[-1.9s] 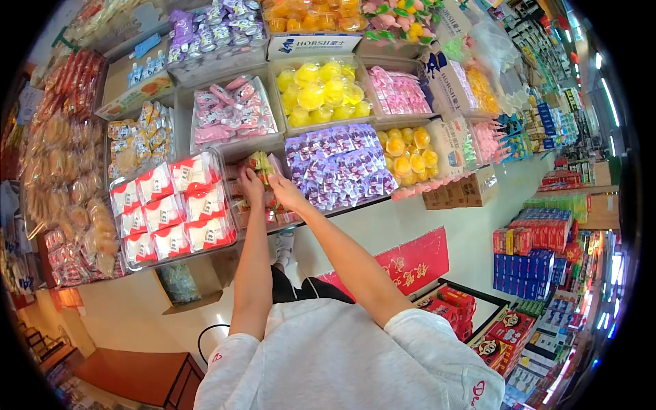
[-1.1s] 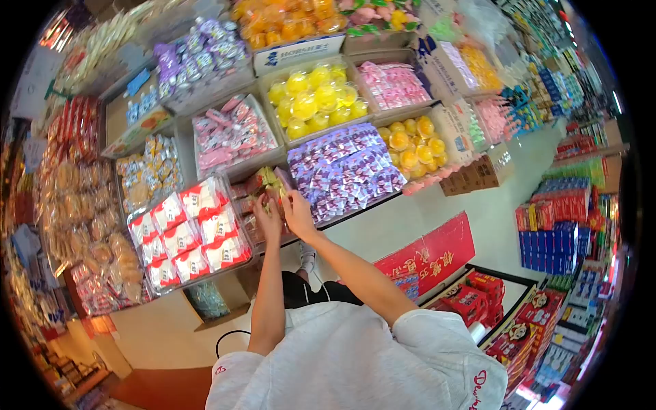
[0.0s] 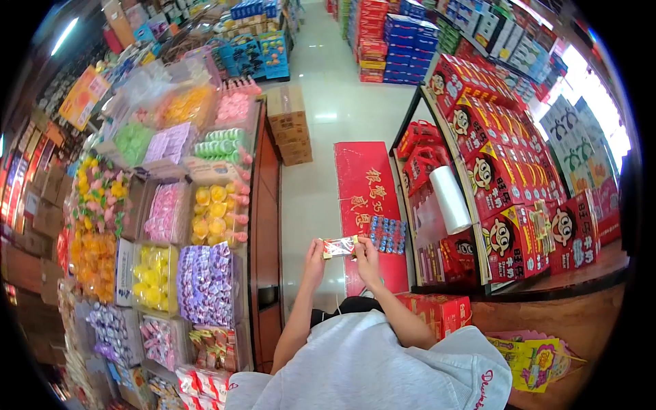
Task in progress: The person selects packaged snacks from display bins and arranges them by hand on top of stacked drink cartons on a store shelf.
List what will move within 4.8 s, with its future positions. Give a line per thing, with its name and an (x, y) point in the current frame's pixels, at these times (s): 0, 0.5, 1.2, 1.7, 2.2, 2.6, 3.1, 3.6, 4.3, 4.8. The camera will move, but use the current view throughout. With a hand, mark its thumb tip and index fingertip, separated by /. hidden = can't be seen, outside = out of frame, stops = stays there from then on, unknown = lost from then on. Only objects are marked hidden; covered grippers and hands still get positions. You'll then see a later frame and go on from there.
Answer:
orange and yellow snack packet: (340, 247) (396, 236) (449, 239) (447, 253) (461, 247) (513, 223) (539, 207) stops
left hand: (318, 240)/(326, 242) (380, 225)/(385, 231) (438, 227)/(441, 233) (443, 243)/(442, 248) (458, 242)/(458, 237) (511, 220)/(510, 213) (534, 209)/(539, 202) stops
right hand: (356, 245)/(354, 240) (409, 236)/(409, 234) (458, 241)/(460, 240) (455, 260)/(459, 263) (468, 255)/(471, 260) (511, 233)/(518, 235) (536, 216)/(542, 220) stops

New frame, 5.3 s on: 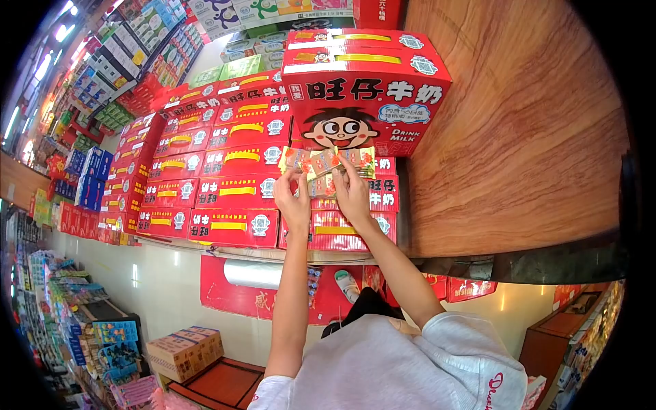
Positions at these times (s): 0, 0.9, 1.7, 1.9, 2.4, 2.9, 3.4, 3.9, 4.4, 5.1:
orange and yellow snack packet: (323, 162) (324, 164) (325, 163) (324, 163) (323, 164) (323, 162) (322, 164) (325, 163) (343, 170) (343, 170)
left hand: (303, 176)/(297, 172) (305, 174)/(300, 174) (313, 178)/(312, 173) (313, 177)/(312, 173) (315, 176)/(314, 169) (314, 175)/(313, 169) (310, 176)/(312, 171) (314, 175)/(313, 169) (309, 281)/(302, 278) (314, 365)/(308, 359)
right hand: (336, 174)/(343, 157) (332, 176)/(340, 167) (317, 187)/(342, 159) (317, 188)/(341, 159) (318, 195)/(343, 154) (318, 191)/(343, 153) (316, 192)/(339, 157) (320, 187)/(341, 157) (326, 299)/(325, 297) (322, 373)/(316, 373)

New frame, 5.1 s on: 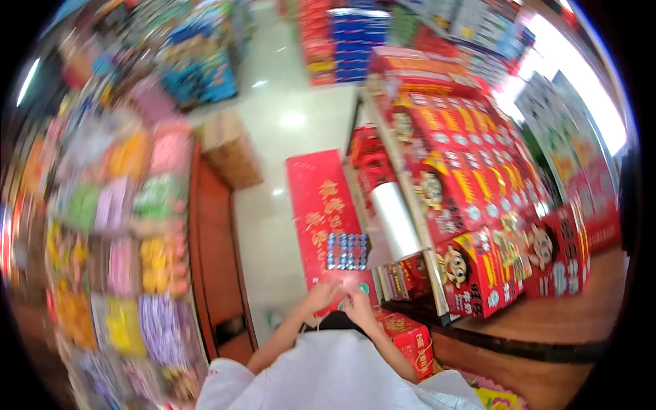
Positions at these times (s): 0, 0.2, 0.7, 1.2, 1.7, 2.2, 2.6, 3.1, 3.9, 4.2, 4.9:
orange and yellow snack packet: hidden hidden hidden hidden hidden (169, 375) (168, 373) (161, 375) (227, 341) (268, 323) (345, 298)
left hand: (339, 288)/(338, 281) (286, 291)/(285, 284) (253, 315)/(252, 306) (254, 317)/(250, 310) (179, 368)/(178, 365) (168, 381)/(172, 381) (169, 374)/(174, 378) (163, 377)/(168, 375) (209, 332)/(211, 335) (251, 315)/(255, 317) (332, 295)/(334, 295)
right hand: (347, 299)/(343, 293) (296, 408)/(283, 403) unknown

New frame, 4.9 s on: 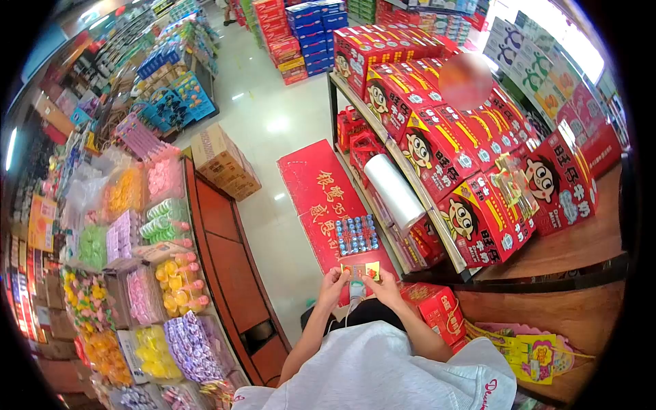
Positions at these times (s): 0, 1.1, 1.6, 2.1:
orange and yellow snack packet: (360, 272) (379, 283) (468, 239) (515, 195)
left hand: (347, 272)/(349, 272) (370, 283)/(371, 278) (463, 234)/(465, 222) (510, 188)/(515, 176)
right hand: (364, 278)/(364, 271) (385, 288)/(388, 283) (482, 244)/(485, 241) (527, 196)/(531, 203)

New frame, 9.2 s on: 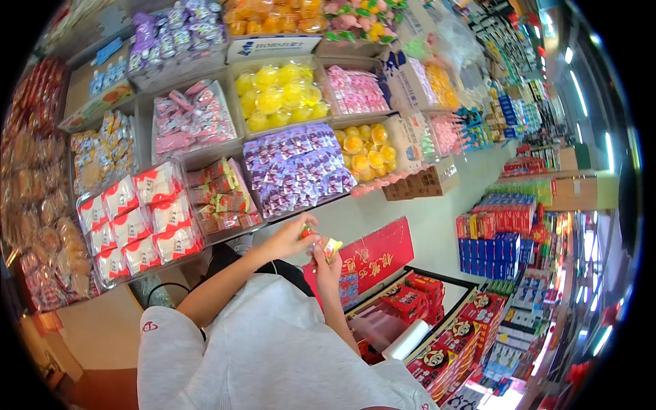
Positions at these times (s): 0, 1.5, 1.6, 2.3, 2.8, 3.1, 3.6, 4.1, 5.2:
orange and yellow snack packet: (321, 240) (329, 263) (329, 263) (340, 278) (374, 307) (388, 326) (410, 357) (436, 392) (430, 391)
left hand: (316, 238)/(313, 224) (328, 260)/(323, 258) (328, 261)/(323, 258) (338, 275)/(335, 272) (374, 300)/(372, 298) (383, 323)/(386, 313) (407, 353)/(410, 347) (438, 388)/(436, 387) (433, 390)/(430, 390)
right hand: (315, 248)/(316, 239) (329, 268)/(325, 266) (329, 268)/(325, 267) (345, 283)/(347, 279) (373, 313)/(382, 311) (389, 332)/(394, 332) (409, 363)/(413, 364) (432, 393)/(431, 399) (426, 397)/(426, 401)

